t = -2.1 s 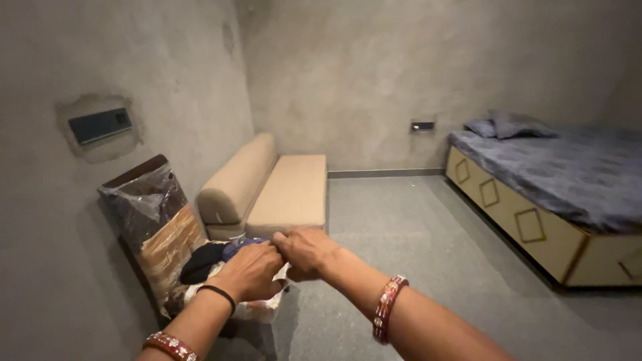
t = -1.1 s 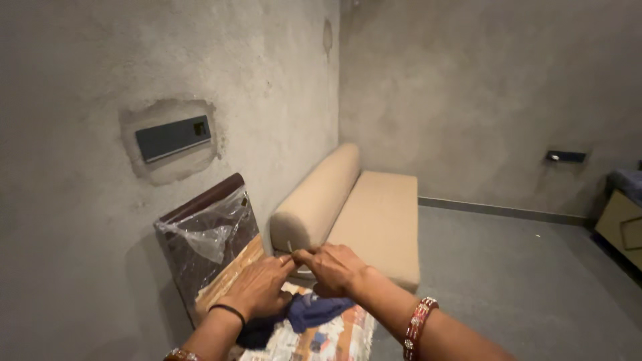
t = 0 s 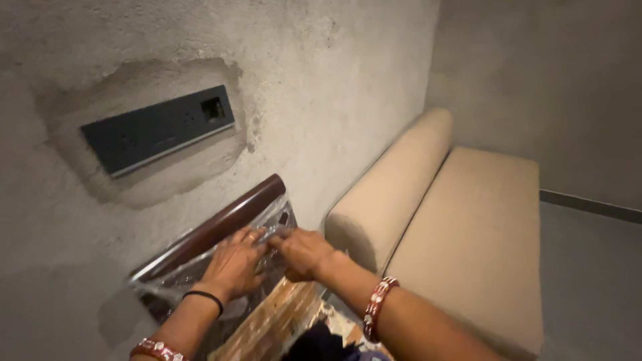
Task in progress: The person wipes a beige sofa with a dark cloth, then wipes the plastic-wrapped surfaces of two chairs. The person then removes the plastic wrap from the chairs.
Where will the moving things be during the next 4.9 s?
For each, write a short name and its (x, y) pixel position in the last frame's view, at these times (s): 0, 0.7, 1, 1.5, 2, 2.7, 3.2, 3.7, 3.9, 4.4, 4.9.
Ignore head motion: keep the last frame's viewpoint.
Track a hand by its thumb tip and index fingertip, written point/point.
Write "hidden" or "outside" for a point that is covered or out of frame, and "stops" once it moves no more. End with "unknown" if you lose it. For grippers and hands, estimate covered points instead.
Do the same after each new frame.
left hand: (262, 276)/(267, 249) (247, 246)/(235, 213) (238, 240)/(235, 226) (238, 232)/(236, 225) (240, 232)/(236, 223) (241, 236)/(232, 219) (235, 240)/(226, 217) (254, 268)/(237, 233) (261, 283)/(244, 255) (317, 347)/(269, 306) outside
right hand: (289, 272)/(271, 246) (255, 233)/(239, 206) (243, 228)/(240, 210) (243, 225)/(242, 209) (246, 229)/(244, 208) (254, 247)/(240, 206) (261, 237)/(241, 214) (268, 238)/(242, 231) (284, 273)/(247, 250) (326, 323)/(275, 295) outside

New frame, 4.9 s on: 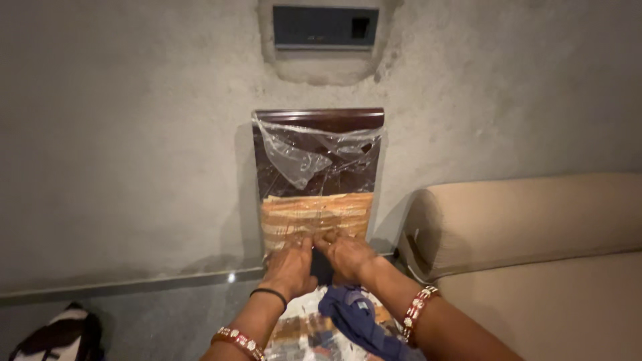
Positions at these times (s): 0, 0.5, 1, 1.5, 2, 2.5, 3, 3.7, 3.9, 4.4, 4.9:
black cloth: (321, 267) (321, 267) (321, 267) (312, 260) (314, 259) (302, 192) (289, 165) (290, 154) (293, 158) (302, 145) (314, 113)
left hand: (310, 282)/(304, 244) (328, 294)/(327, 273) (319, 280)/(307, 247) (313, 292)/(302, 259) (319, 286)/(309, 257) (308, 133)/(293, 115) (299, 107)/(281, 98) (303, 125)/(289, 95) (297, 126)/(293, 96) (290, 94)/(285, 102) (299, 133)/(287, 99)
right hand: (337, 281)/(313, 237) (347, 295)/(326, 270) (322, 281)/(310, 253) (318, 285)/(302, 254) (321, 271)/(304, 253) (309, 195)/(307, 172) (295, 171)/(283, 161) (303, 168)/(297, 144) (305, 172)/(292, 148) (319, 142)/(305, 130) (336, 114)/(331, 88)

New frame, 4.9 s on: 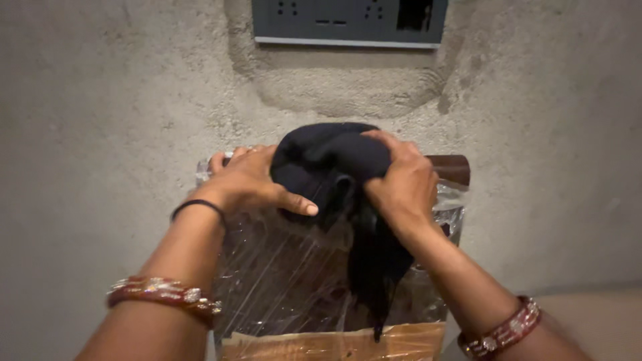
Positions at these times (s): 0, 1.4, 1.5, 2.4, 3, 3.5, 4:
black cloth: (339, 180) (335, 294) (320, 337) outside outside outside outside
left hand: (309, 217)/(290, 157) (318, 173)/(289, 154) (319, 171)/(288, 155) (320, 167)/(288, 150) (336, 217)/(296, 147) unknown
right hand: (381, 181)/(371, 135) (372, 322)/(354, 290) (372, 345)/(340, 327) outside outside/(273, 333) outside outside

